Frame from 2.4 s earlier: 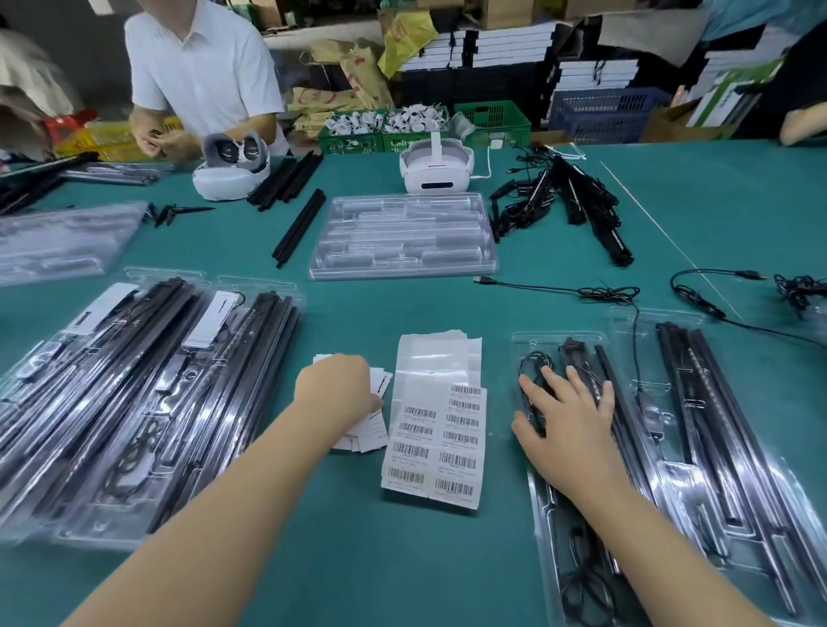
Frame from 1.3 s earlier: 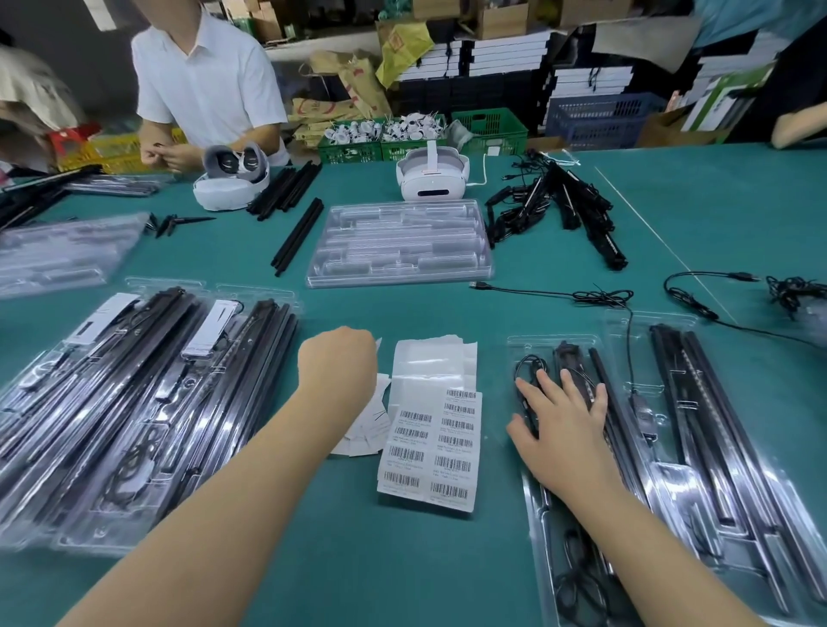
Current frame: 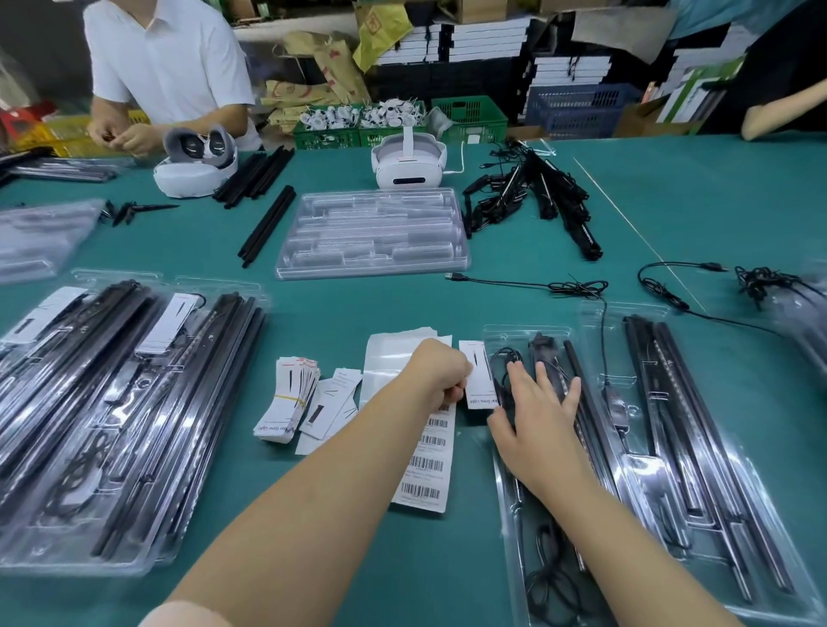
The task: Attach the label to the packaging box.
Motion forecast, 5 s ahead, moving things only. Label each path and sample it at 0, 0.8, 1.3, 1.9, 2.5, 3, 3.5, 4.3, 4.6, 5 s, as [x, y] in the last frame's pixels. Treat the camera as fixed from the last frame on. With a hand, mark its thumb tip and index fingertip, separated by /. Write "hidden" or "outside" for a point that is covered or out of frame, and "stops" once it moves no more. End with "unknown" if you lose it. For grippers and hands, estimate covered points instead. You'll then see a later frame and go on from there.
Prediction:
white product insert card: [477, 374] [484, 374] [496, 375] [487, 374] [495, 375] [507, 374] [507, 373] [503, 378] [504, 378] [502, 370]
left hand: [458, 372]/[461, 370] [460, 369]/[465, 362] [486, 358]/[481, 357] [497, 362]/[477, 357] [495, 360]/[483, 357] [494, 360]/[485, 357] [489, 364]/[487, 355] [470, 350]/[469, 350] [476, 357]/[474, 358] [500, 335]/[485, 341]
right hand: [502, 403]/[515, 358] [496, 405]/[514, 361] [495, 407]/[506, 377] [496, 404]/[507, 375] [495, 405]/[507, 376] [495, 409]/[506, 382] [489, 408]/[504, 384] [476, 412]/[501, 397] [475, 417]/[501, 398] [477, 409]/[499, 384]

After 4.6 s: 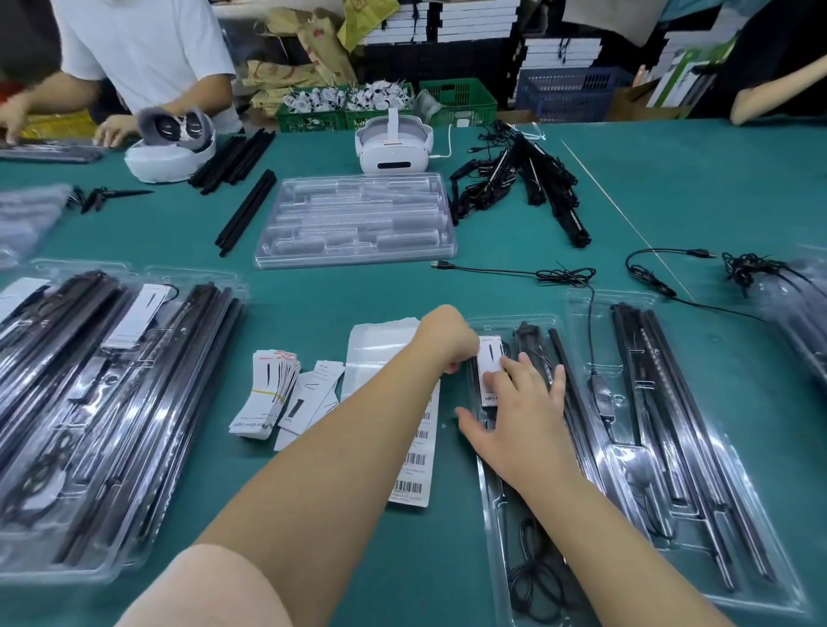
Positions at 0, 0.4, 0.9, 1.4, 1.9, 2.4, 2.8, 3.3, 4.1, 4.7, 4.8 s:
white product insert card: [490, 368] [488, 361] [459, 326] [443, 337] [448, 350] [446, 354] [440, 352] [444, 352] [453, 349] [508, 304] [512, 293]
clear blister pack with black rods: [535, 473] [532, 466] [502, 440] [433, 449] [430, 461] [426, 467] [419, 462] [423, 462] [419, 465] [428, 403] [424, 388]
left hand: [461, 347]/[459, 349] [486, 324]/[471, 331] [456, 280]/[456, 283] [483, 278]/[469, 293] [496, 303]/[475, 306] [495, 312]/[480, 310] [484, 301]/[473, 310] [486, 307]/[480, 306] [493, 286]/[480, 303] [284, 435]/[312, 392] [278, 397]/[301, 364]
right hand: [460, 409]/[486, 389] [462, 401]/[485, 375] [475, 258]/[488, 227] [479, 296]/[479, 306] [494, 309]/[492, 320] [492, 321]/[490, 324] [492, 315]/[487, 309] [491, 313]/[490, 312] [501, 317]/[500, 312] [567, 281]/[565, 272] [564, 273]/[565, 268]

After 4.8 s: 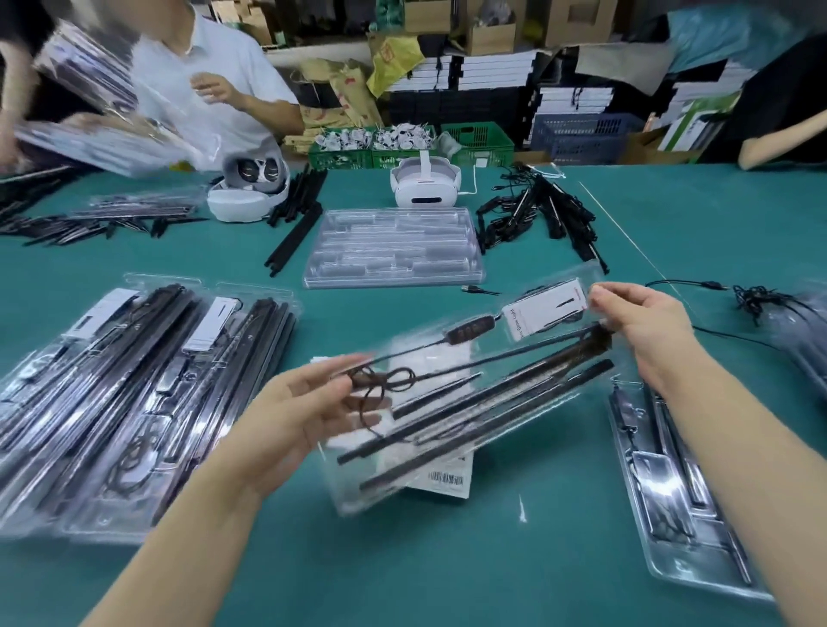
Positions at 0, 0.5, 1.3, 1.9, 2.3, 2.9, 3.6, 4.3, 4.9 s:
white product insert card: [545, 309] [550, 323] [555, 341] [553, 348] stops
clear blister pack with black rods: [468, 388] [524, 382] [548, 416] stops
barcode sticker sheet: [434, 450] [434, 450] [434, 450] [431, 441] [436, 404] [433, 411] [435, 416] [433, 429] [430, 429]
small barcode label: hidden [411, 412] [411, 412] [415, 415] [420, 382] [415, 389] [402, 370] [386, 348] [593, 463]
left hand: [352, 387]/[368, 362] [578, 422]/[593, 380] [366, 392]/[361, 398] [418, 400]/[392, 381] [409, 377]/[404, 345] [429, 401]/[432, 375] [423, 401]/[421, 402] [378, 341]/[371, 341] [586, 460]/[571, 445]
right hand: [588, 295]/[588, 291] [550, 310]/[536, 337] [555, 376]/[583, 358] [504, 382]/[503, 388] [457, 392]/[485, 373] [444, 375]/[432, 385] [441, 377]/[430, 388] [444, 386]/[466, 358] [588, 514]/[599, 424]

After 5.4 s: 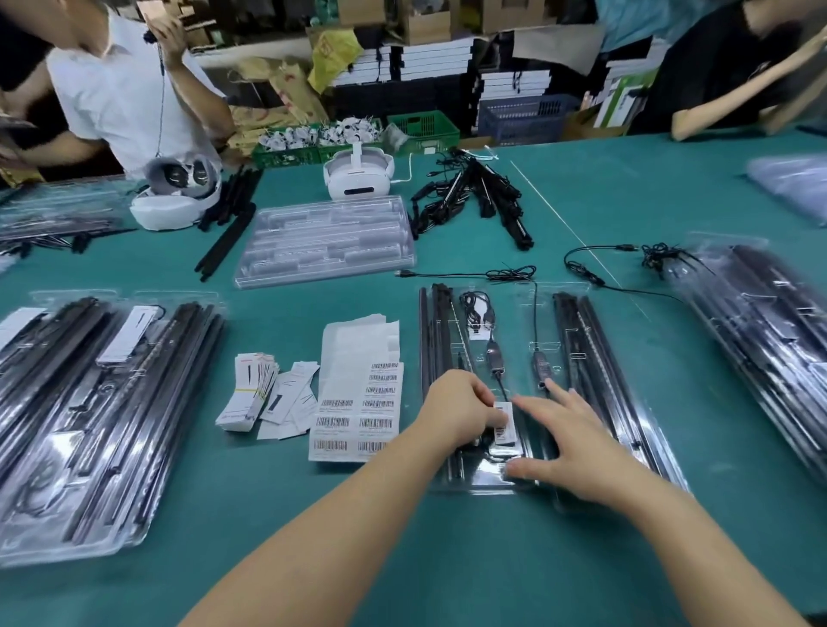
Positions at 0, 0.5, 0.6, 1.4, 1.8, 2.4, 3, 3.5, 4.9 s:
white product insert card: [478, 321] [478, 321] [478, 321] [478, 321] [478, 319] [477, 318] [449, 280] [423, 244] [107, 314]
clear blister pack with black rods: [474, 383] [474, 383] [474, 383] [474, 383] [472, 384] [473, 383] [434, 367] [430, 345] [87, 413]
left hand: [507, 419]/[493, 408] [502, 424]/[495, 403] [508, 423]/[490, 387] [516, 437]/[489, 386] [512, 436]/[491, 387] [506, 407]/[486, 371] [467, 360]/[450, 342] [371, 354]/[388, 344] [38, 389]/[42, 363]
right hand: [501, 468]/[510, 388] [503, 431]/[510, 389] [505, 432]/[510, 389] [520, 424]/[511, 389] [486, 364]/[489, 347] [508, 333]/[511, 346] [470, 308]/[450, 320] [460, 336]/[445, 348] [447, 411]/[447, 397]

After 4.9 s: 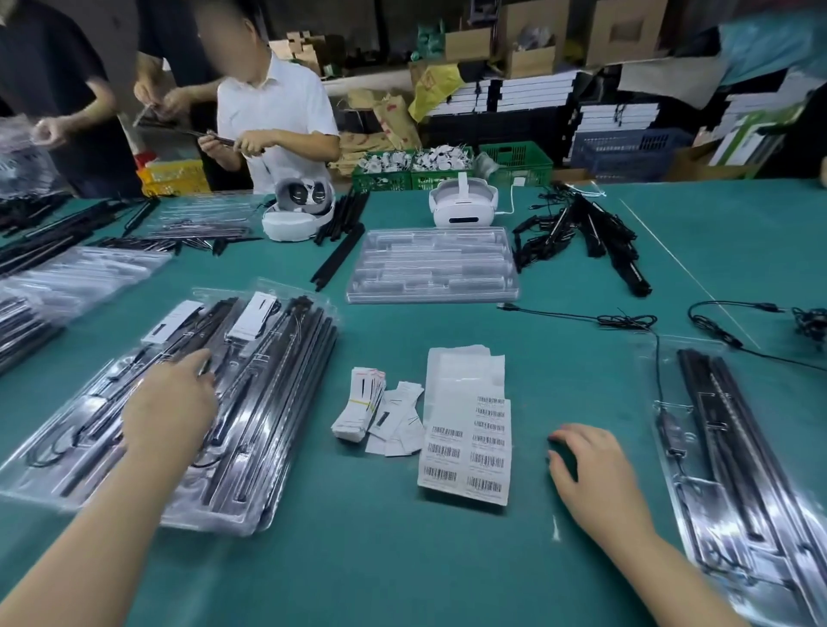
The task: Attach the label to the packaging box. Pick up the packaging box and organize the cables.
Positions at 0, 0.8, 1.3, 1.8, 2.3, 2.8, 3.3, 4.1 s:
clear blister pack with black rods: [734, 472] [734, 472] [744, 478] [689, 500] [660, 497] [617, 452] [631, 442] [631, 442]
black bundled USB cable: [625, 322] [625, 322] [625, 322] [609, 336] [588, 337] [562, 339] [538, 367] [547, 353]
left hand: [203, 374]/[206, 352] [323, 380]/[282, 340] [388, 373]/[382, 337] [584, 458]/[595, 418] [591, 503]/[591, 473] [582, 435]/[587, 435] [502, 359]/[512, 330] [515, 356]/[527, 353]
right hand: [554, 459]/[554, 444] [555, 456]/[552, 441] [642, 425]/[685, 394] [600, 480]/[624, 432] [600, 350]/[611, 337] [570, 343]/[570, 341] [540, 371]/[531, 363] [546, 354]/[538, 355]

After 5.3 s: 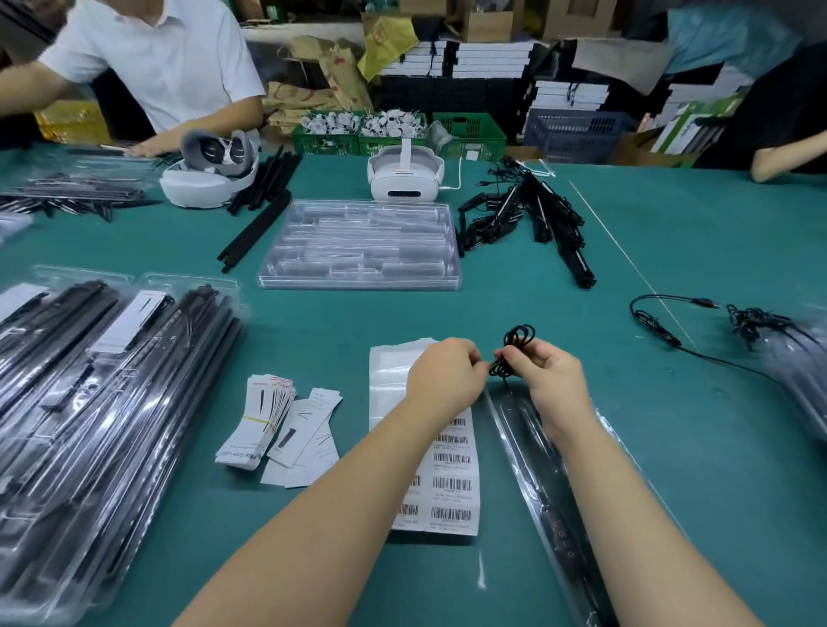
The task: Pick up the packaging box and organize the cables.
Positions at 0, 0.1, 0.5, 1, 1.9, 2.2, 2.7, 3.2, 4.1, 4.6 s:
clear blister pack with black rods: [569, 498] [569, 498] [569, 498] [569, 498] [569, 498] [585, 501] [594, 506] [607, 512] [606, 514] [602, 520]
black bundled USB cable: [512, 350] [512, 350] [512, 352] [507, 352] [506, 347] [502, 351] [516, 363] [483, 351] [456, 381] [479, 399]
left hand: [483, 358]/[480, 364] [469, 362]/[476, 365] [459, 360]/[452, 349] [492, 343]/[496, 341] [506, 366]/[514, 360] [502, 363]/[501, 365] [507, 365]/[506, 370] [485, 363]/[480, 368] [453, 386]/[449, 398] [464, 396]/[473, 402]
right hand: [503, 351]/[502, 348] [504, 349]/[502, 347] [504, 352]/[502, 350] [502, 354]/[499, 345] [514, 351]/[501, 346] [495, 399]/[519, 357] [507, 408]/[514, 363] [505, 418]/[518, 378] [500, 416]/[512, 388] [514, 363]/[484, 401]

